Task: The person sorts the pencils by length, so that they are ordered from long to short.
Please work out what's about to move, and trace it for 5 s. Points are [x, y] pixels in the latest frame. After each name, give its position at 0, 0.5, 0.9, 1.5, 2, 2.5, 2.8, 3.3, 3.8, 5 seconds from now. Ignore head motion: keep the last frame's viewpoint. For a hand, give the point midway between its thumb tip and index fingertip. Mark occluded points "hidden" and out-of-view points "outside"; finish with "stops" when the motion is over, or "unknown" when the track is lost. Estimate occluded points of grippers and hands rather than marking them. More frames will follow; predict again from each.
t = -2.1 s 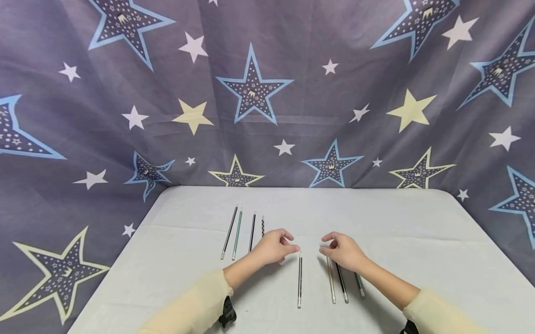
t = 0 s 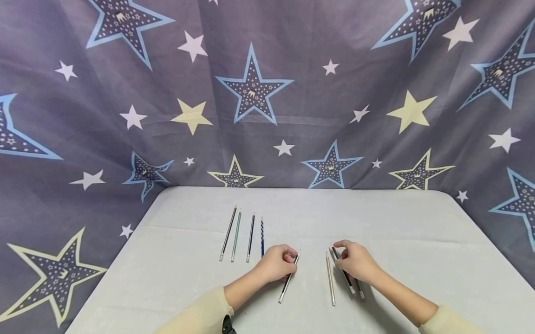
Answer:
dark navy pencil: [289, 277] [290, 267] [291, 267] [291, 265] [289, 259] [285, 245] [282, 243] [276, 240] stops
black pencil: [343, 270] [334, 268] [327, 267] [324, 265] [321, 263] [318, 263] [315, 262] [312, 264] [313, 265] [311, 260]
left hand: [290, 261] [290, 249] [289, 248] [289, 246] [286, 241] [282, 230] [278, 227] [272, 223] [272, 224] [275, 227]
right hand: [330, 252] [322, 252] [315, 250] [313, 248] [310, 248] [308, 247] [305, 247] [303, 248] [304, 249] [301, 244]

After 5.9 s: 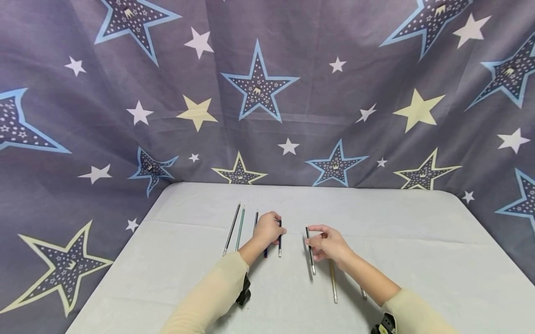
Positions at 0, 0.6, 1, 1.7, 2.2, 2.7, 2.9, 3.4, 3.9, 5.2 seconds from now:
black pencil: [310, 250] [307, 246] [305, 242] [297, 240] [292, 238] stops
left hand: [278, 225] [278, 225] [278, 225] [278, 225] [278, 226] [278, 225] [278, 225] [278, 225] [279, 224] [319, 253]
right hand: [301, 234] [300, 230] [296, 228] [290, 226] [285, 224] [285, 223] [285, 224] [285, 225] [285, 225] [331, 237]

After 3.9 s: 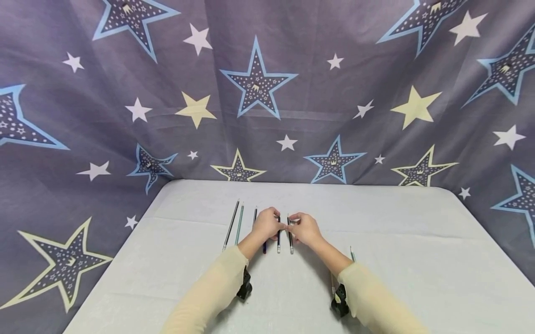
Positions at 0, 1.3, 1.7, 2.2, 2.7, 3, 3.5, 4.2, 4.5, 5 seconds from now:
yellow pencil: [331, 279] [331, 279] [331, 279] [334, 272] [333, 272] [330, 270] [325, 268] [322, 257] stops
teal green pencil: [353, 255] [353, 255] [353, 255] [363, 272] [363, 270] [365, 269] [366, 265] [354, 253] [351, 251] [349, 253]
left hand: [277, 220] [316, 248] [324, 258] [326, 259] [328, 259] [324, 256] [324, 256] [317, 246] stops
right hand: [283, 222] [328, 233] [342, 243] [348, 252] [347, 256] [346, 257] [349, 255] [338, 242] stops

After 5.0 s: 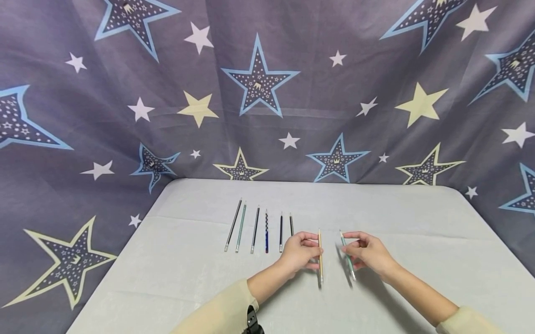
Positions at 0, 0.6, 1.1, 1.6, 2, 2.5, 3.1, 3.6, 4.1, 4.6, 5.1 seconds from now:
yellow pencil: [320, 256] [319, 251] [315, 242] [311, 234] stops
teal green pencil: [347, 255] [346, 254] [345, 253] [343, 256] [343, 257] [342, 257] [341, 256] [338, 250] [336, 239] [331, 234] [326, 232]
left hand: [316, 244] [314, 239] [310, 230] [306, 221] stops
right hand: [336, 240] [336, 239] [334, 239] [332, 242] [332, 244] [332, 244] [330, 243] [329, 236] [327, 227] [323, 222] [318, 220]

